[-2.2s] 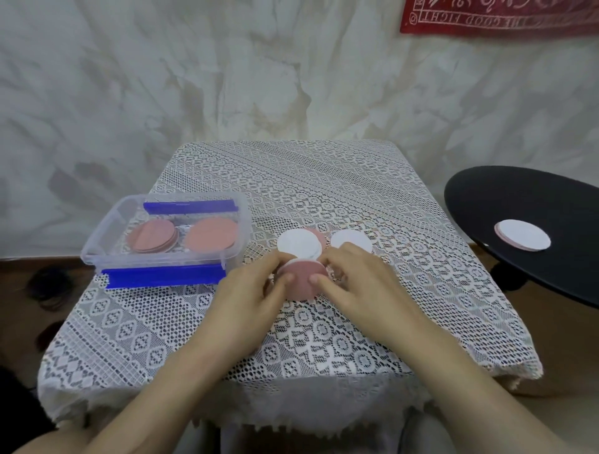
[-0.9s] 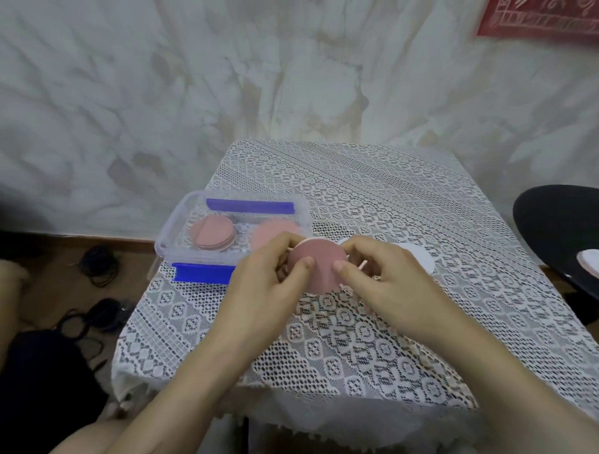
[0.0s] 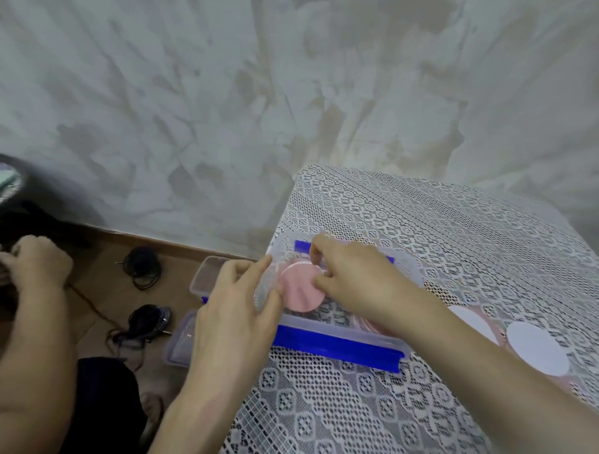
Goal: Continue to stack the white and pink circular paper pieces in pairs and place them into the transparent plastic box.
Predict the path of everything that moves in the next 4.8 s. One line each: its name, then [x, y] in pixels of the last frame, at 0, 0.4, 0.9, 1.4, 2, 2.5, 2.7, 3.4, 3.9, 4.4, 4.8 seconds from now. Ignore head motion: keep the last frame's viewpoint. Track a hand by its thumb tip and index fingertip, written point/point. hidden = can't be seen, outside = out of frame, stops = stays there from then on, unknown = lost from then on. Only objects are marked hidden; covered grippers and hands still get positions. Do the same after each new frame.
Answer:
pink-topped stack of paper circles: [301, 286] [303, 287] [298, 276] [295, 274] [290, 271] stops
white paper circle: [537, 348] [537, 348] [537, 348] [537, 348] [537, 348] [536, 343] [546, 352] [485, 396] [485, 380] [486, 377] hidden
pink paper circle: [552, 379] [552, 379] [552, 379] [552, 379] [552, 379] [552, 379] [552, 379] [536, 370] [540, 363] [494, 397] [467, 381]
left hand: [282, 279]/[272, 245] [276, 281]/[267, 244] [278, 280]/[268, 245] [370, 268]/[348, 230] [526, 355]/[497, 312] [495, 360]/[476, 331] [505, 371]/[484, 339] [491, 379]/[489, 379] [482, 363]/[492, 352] [516, 387]/[524, 380] [474, 365]/[487, 359]
right hand: [313, 274]/[314, 262] [305, 314]/[318, 284] [308, 284]/[311, 267] [395, 277]/[392, 251] [568, 358]/[555, 322] [532, 354]/[535, 313] [547, 353]/[557, 328] [541, 370]/[525, 359] [544, 354]/[561, 356] [513, 379]/[511, 379] [471, 342]/[474, 318]

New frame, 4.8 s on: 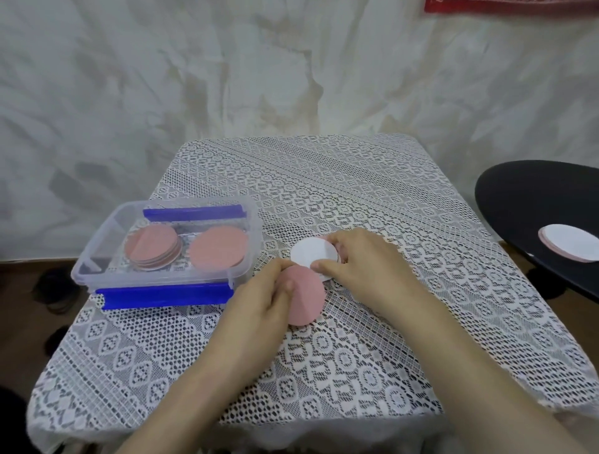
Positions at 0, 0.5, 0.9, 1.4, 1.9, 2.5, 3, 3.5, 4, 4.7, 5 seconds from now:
pink paper circle: [299, 295] [297, 292] [313, 270] hidden hidden hidden hidden hidden hidden hidden hidden
white paper circle: [314, 256] [352, 223] [325, 298] [323, 293] [316, 296] [193, 267] [147, 241] [146, 250] [147, 241] stops
left hand: [292, 277]/[305, 269] [289, 276]/[301, 267] [324, 289]/[333, 270] [321, 290]/[323, 286] [310, 293]/[300, 304] [179, 264]/[177, 257] [98, 240]/[92, 214] [100, 244]/[92, 213] [96, 244]/[98, 217] [199, 227]/[182, 213] [314, 216]/[294, 187]
right hand: [310, 262]/[321, 243] [361, 219]/[353, 222] [333, 287]/[331, 289] [334, 289]/[337, 294] [324, 293]/[338, 306] [214, 252]/[200, 249] [153, 221]/[152, 216] [138, 269]/[160, 237] [149, 253]/[159, 226] [213, 220]/[222, 197] [320, 219]/[319, 193]

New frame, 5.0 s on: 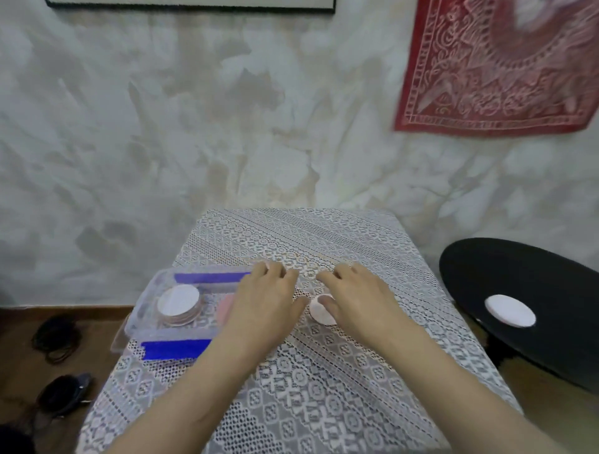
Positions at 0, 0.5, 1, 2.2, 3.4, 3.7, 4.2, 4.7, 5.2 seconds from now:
white paper circle: [324, 310] [324, 310] [330, 309] [314, 332] [324, 327] [321, 325] [315, 322] hidden hidden
pink paper circle: [341, 302] [341, 302] hidden [338, 308] [322, 344] [319, 341] [313, 338] [247, 329] [196, 298]
left hand: [311, 288]/[297, 263] [331, 318]/[322, 300] [332, 318]/[323, 296] [312, 319]/[310, 318] [324, 342]/[324, 338] [322, 341]/[320, 342] [316, 338]/[310, 342] [243, 328]/[242, 325] [146, 304]/[148, 291]
right hand: [316, 290]/[315, 269] [336, 305]/[335, 302] [327, 307]/[332, 290] [329, 311]/[342, 293] [331, 344]/[339, 353] [328, 344]/[334, 353] [324, 340]/[330, 353] [255, 325]/[252, 321] [196, 288]/[195, 289]

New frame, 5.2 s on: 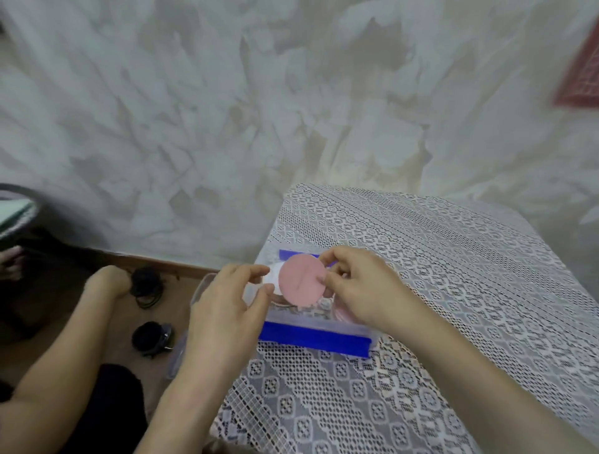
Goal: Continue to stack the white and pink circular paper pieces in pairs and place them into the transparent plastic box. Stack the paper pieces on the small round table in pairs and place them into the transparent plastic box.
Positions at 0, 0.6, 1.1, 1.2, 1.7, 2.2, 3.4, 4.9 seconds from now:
pink paper circle: [303, 280] [289, 289] [285, 278] [352, 288] stops
clear plastic box with blue clips: [315, 300] [315, 300] [315, 300] [315, 300] [330, 299] [398, 309] stops
white-topped stack of paper circles: outside outside outside outside outside outside outside [507, 416]
left hand: [268, 281]/[269, 267] [262, 280]/[256, 252] [263, 284]/[257, 255] [264, 283]/[258, 255] [287, 287]/[270, 256] [366, 296]/[337, 263] outside [508, 407]/[498, 404]
right hand: [317, 271]/[316, 272] [283, 304]/[297, 279] [296, 276]/[294, 265] [309, 266]/[308, 261] [389, 293]/[389, 267] [464, 304]/[460, 276] outside [500, 404]/[498, 395]

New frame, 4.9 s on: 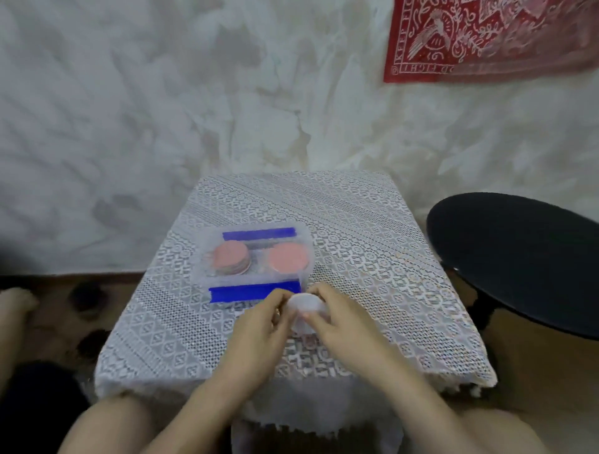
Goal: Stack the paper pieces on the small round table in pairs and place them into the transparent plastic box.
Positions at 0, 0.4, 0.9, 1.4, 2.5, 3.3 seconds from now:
white-topped stack of paper circles: [305, 312] [261, 314] [252, 313] [221, 258] [225, 250] [225, 251]
left hand: [299, 304]/[302, 306] [254, 312]/[259, 311] [244, 311]/[243, 313] [212, 251]/[211, 232] [213, 254]/[203, 234] [220, 254]/[202, 231]
right hand: [305, 306]/[306, 301] [268, 314]/[274, 318] [259, 314]/[264, 319] [236, 247]/[233, 246] [229, 264]/[237, 245] [287, 254]/[291, 243]

